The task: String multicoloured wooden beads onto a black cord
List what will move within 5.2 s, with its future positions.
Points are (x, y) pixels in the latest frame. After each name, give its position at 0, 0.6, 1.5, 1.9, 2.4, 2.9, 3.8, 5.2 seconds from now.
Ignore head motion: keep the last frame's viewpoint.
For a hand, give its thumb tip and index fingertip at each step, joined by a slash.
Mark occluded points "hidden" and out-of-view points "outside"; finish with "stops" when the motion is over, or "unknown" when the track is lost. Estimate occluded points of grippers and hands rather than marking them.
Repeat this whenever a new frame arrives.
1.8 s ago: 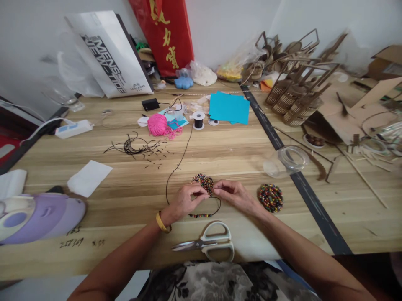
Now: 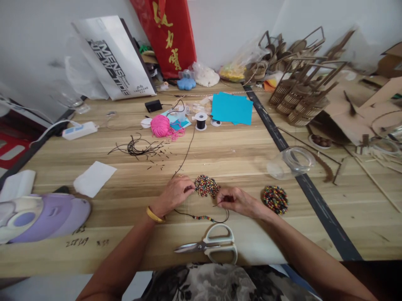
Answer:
small wooden bead: hidden hidden (196, 189) (206, 200) (206, 197) (208, 198) (209, 200) (211, 206)
left hand: (194, 189)/(194, 192) (196, 190)/(197, 193) (196, 190)/(196, 192) (205, 202)/(205, 201) (207, 201)/(206, 198) (208, 203)/(207, 199) (209, 204)/(209, 201) (213, 207)/(208, 208)
right hand: (219, 206)/(219, 207) (219, 204)/(218, 207) (219, 204)/(218, 206) (217, 203)/(218, 204) (213, 200)/(216, 203) (212, 202)/(215, 203) (212, 202)/(214, 203) (220, 214)/(219, 209)

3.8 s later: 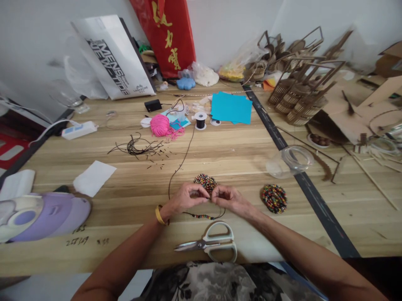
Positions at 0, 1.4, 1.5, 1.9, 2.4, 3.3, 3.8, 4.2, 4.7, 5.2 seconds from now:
small wooden bead: hidden hidden hidden hidden hidden hidden hidden hidden (198, 187) (207, 199)
left hand: (208, 202)/(208, 199) (212, 206)/(208, 207) (212, 206)/(209, 206) (211, 205)/(208, 205) (211, 203)/(210, 205) (192, 183)/(193, 185) (193, 185)/(194, 187) (194, 185)/(195, 187) (200, 189)/(198, 188) (211, 203)/(207, 199)
right hand: (211, 200)/(214, 202) (219, 212)/(218, 207) (216, 209)/(216, 208) (214, 209)/(215, 208) (213, 205)/(216, 206) (217, 207)/(220, 208) (218, 205)/(218, 207) (217, 206)/(218, 207) stops

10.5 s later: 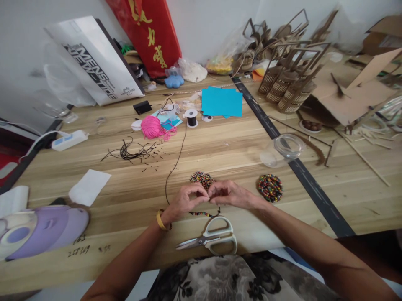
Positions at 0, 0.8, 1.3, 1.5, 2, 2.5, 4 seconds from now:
left hand: (211, 198)/(208, 201) (208, 194)/(206, 202) (209, 197)/(207, 200) (209, 196)/(206, 200) (204, 215)/(202, 212) (195, 215)/(194, 216) (184, 206)/(184, 211)
right hand: (210, 203)/(211, 201) (213, 197)/(215, 198) (210, 201)/(212, 198) (211, 201)/(212, 198) (217, 202)/(218, 203) (218, 207)/(220, 208) (216, 204)/(218, 205)

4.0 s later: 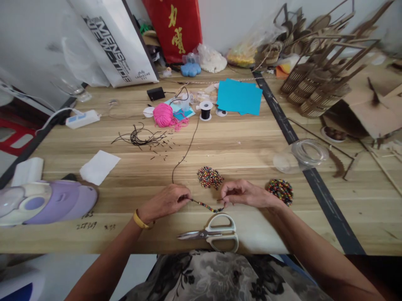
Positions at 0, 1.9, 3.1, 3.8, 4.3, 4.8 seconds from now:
black cord strung with multicoloured beads: (203, 205) (192, 198) (207, 204) (206, 201) (205, 202) (205, 204)
left hand: (189, 199)/(189, 203) (158, 179)/(156, 181) (208, 200)/(207, 203) (208, 197)/(208, 199) (205, 202)/(205, 205) (204, 205)/(203, 207)
right hand: (223, 201)/(224, 202) (212, 205)/(215, 204) (211, 198)/(213, 198) (208, 198)/(212, 199) (210, 199)/(214, 200) (215, 201)/(216, 197)

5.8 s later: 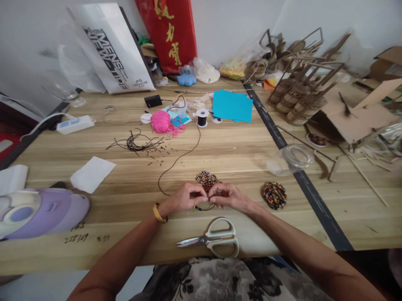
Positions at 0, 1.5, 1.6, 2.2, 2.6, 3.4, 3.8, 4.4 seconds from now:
black cord strung with multicoloured beads: (199, 208) (191, 205) (191, 205) (188, 204) (190, 204) (193, 206) stops
small wooden bead: hidden hidden hidden (198, 185) (200, 192) (201, 194) (203, 196) (205, 198)
left hand: (209, 199)/(206, 202) (197, 184)/(198, 185) (197, 184)/(198, 184) (198, 188)/(197, 186) (199, 195)/(199, 194) (201, 198)/(200, 197) (202, 200)/(202, 199) (203, 201)/(204, 200)

